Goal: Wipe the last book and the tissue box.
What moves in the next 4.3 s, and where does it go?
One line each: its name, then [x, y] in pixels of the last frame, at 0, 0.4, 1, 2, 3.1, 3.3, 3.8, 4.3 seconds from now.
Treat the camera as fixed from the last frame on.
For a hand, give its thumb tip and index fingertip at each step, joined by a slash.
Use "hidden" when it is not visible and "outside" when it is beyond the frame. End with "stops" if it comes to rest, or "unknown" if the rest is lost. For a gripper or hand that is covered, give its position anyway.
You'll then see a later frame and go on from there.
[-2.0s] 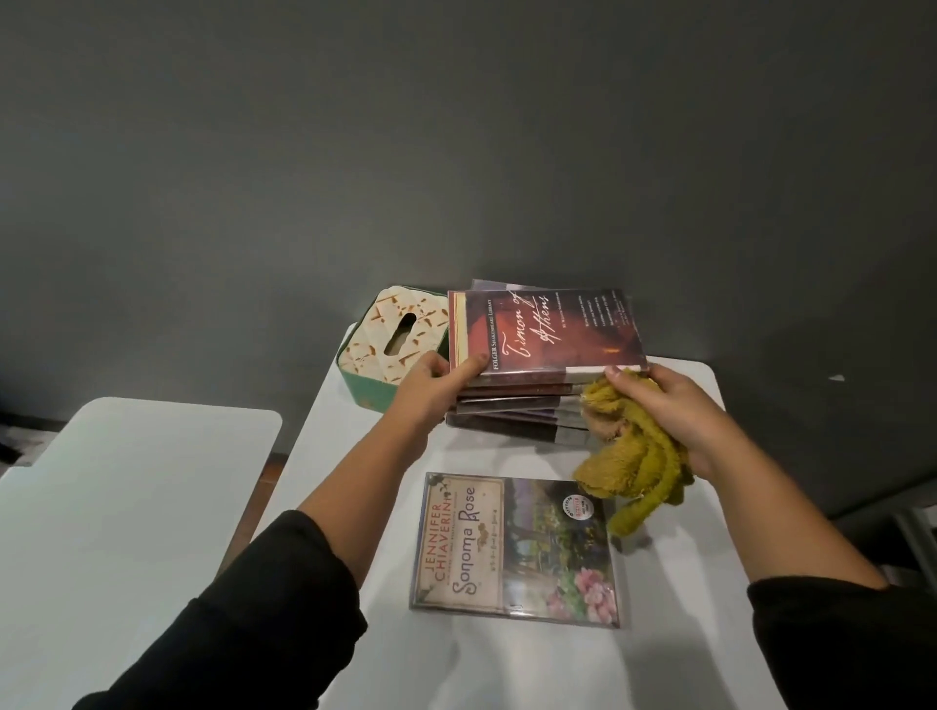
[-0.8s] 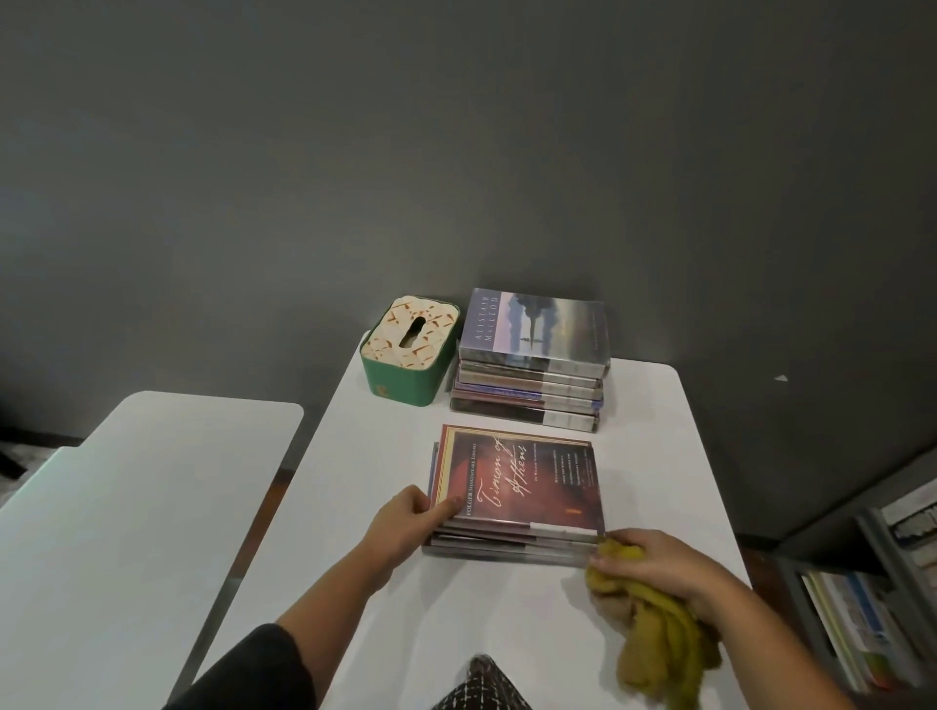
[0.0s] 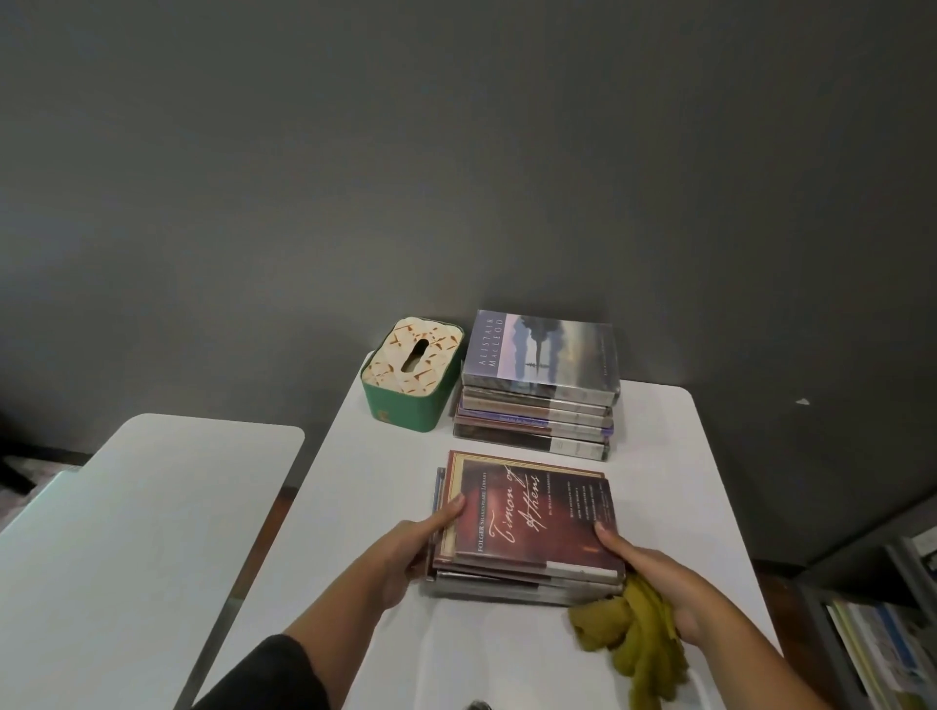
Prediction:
bunch of red books topped by Timon of Athens: [530, 518] [538, 496] [572, 305] [545, 310] stops
Sonoma Rose book: [515, 590] [522, 580] [563, 378] [538, 361] stops
green tissue box with cream lid: [413, 369] [413, 369] [413, 369] [413, 369] [403, 378] [389, 400] [443, 480] [530, 569]
yellow-green cloth: [638, 635] [646, 613] [672, 405] [623, 401] [428, 477] [416, 506] [485, 640] outside
left hand: [468, 501]/[471, 532] [475, 495]/[487, 510] [507, 302]/[513, 327] [437, 299]/[430, 308] [354, 365]/[368, 373] [338, 386]/[358, 397] [382, 462]/[401, 464] [474, 552]/[468, 536]
right hand: [591, 530]/[580, 559] [608, 510]/[591, 536] [644, 312]/[623, 352] [668, 326]/[633, 348] [404, 439]/[417, 406] [397, 467]/[405, 430] [461, 576]/[461, 529] [550, 691]/[565, 657]

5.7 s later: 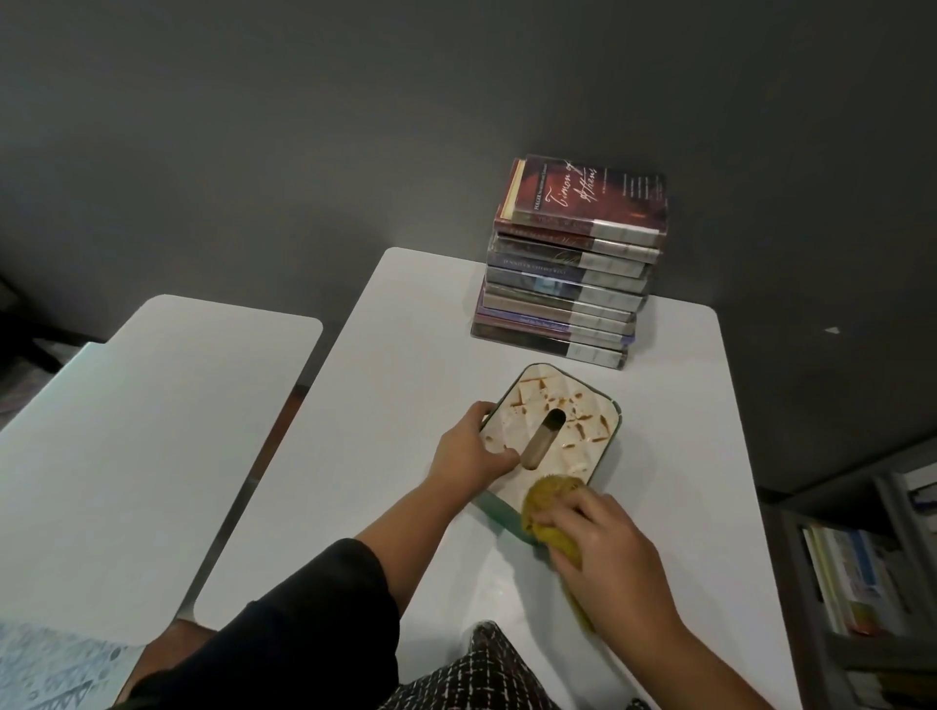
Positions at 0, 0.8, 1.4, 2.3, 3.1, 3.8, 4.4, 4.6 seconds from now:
green tissue box with cream lid: [546, 444] [543, 448] [556, 463] [547, 475] [554, 489] [575, 477] [576, 482] [572, 488]
yellow-green cloth: [555, 520] [593, 458] [597, 521] [587, 499] [617, 552] [606, 552] [573, 557] [618, 526]
left hand: [520, 450]/[499, 405] [527, 449]/[500, 400] [548, 520]/[514, 391] [534, 525]/[531, 396] [528, 536]/[546, 407] [558, 464]/[511, 387] [586, 472]/[524, 389] [584, 483]/[535, 395]
right hand: [541, 577]/[528, 534] [584, 452]/[573, 430] [579, 502]/[577, 469] [579, 497]/[566, 468] [607, 577]/[588, 536] [589, 546]/[591, 519] [563, 601]/[554, 563] [605, 541]/[593, 512]

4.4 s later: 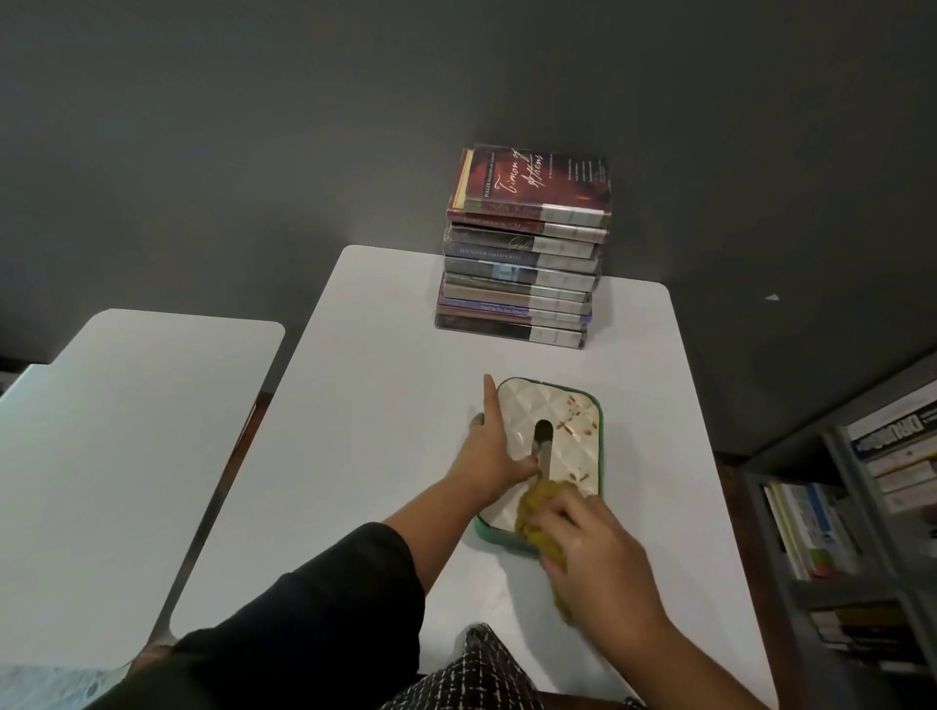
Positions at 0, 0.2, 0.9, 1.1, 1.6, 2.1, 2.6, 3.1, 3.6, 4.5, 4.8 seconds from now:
green tissue box with cream lid: [543, 457] [540, 464] [540, 461] [538, 462] [534, 455] [534, 458] [530, 459] [526, 469] [519, 468] [421, 391] [379, 328]
yellow-green cloth: [543, 527] [584, 494] [579, 443] [569, 472] [571, 406] [577, 446] [561, 507] [563, 433] [547, 582] [487, 485] [433, 405]
left hand: [552, 447]/[488, 372] [551, 457]/[499, 378] [552, 449]/[505, 373] [546, 450]/[497, 378] [532, 449]/[501, 387] [532, 449]/[502, 385] [526, 447]/[495, 384] [528, 460]/[492, 395] [520, 458]/[479, 394] [375, 376]/[376, 388] [334, 315]/[336, 327]
right hand: [537, 569]/[526, 534] [573, 509]/[560, 483] [572, 448]/[560, 431] [568, 514]/[551, 478] [568, 413]/[555, 399] [574, 453]/[557, 435] [549, 520]/[543, 497] [561, 439]/[546, 427] [526, 532]/[513, 507] [472, 425]/[465, 401] [424, 347]/[424, 326]

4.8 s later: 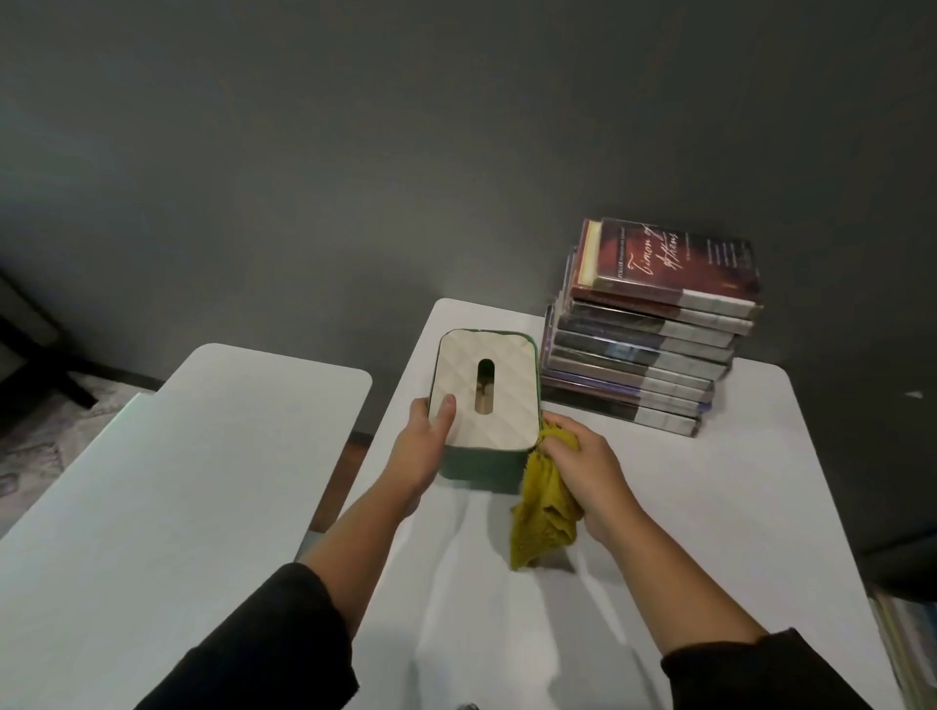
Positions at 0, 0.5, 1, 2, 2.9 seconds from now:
green tissue box with cream lid: [486, 401] [494, 338] [500, 328] stops
yellow-green cloth: [545, 498] [517, 427] [520, 414] [343, 445] [247, 540]
left hand: [448, 389]/[440, 395] [459, 321]/[459, 328] [460, 311]/[454, 318] [334, 431]/[339, 428] [228, 535]/[204, 534]
right hand: [539, 432]/[537, 405] [535, 365]/[537, 350] [544, 365]/[549, 344] [358, 406]/[359, 377] [276, 514]/[285, 487]

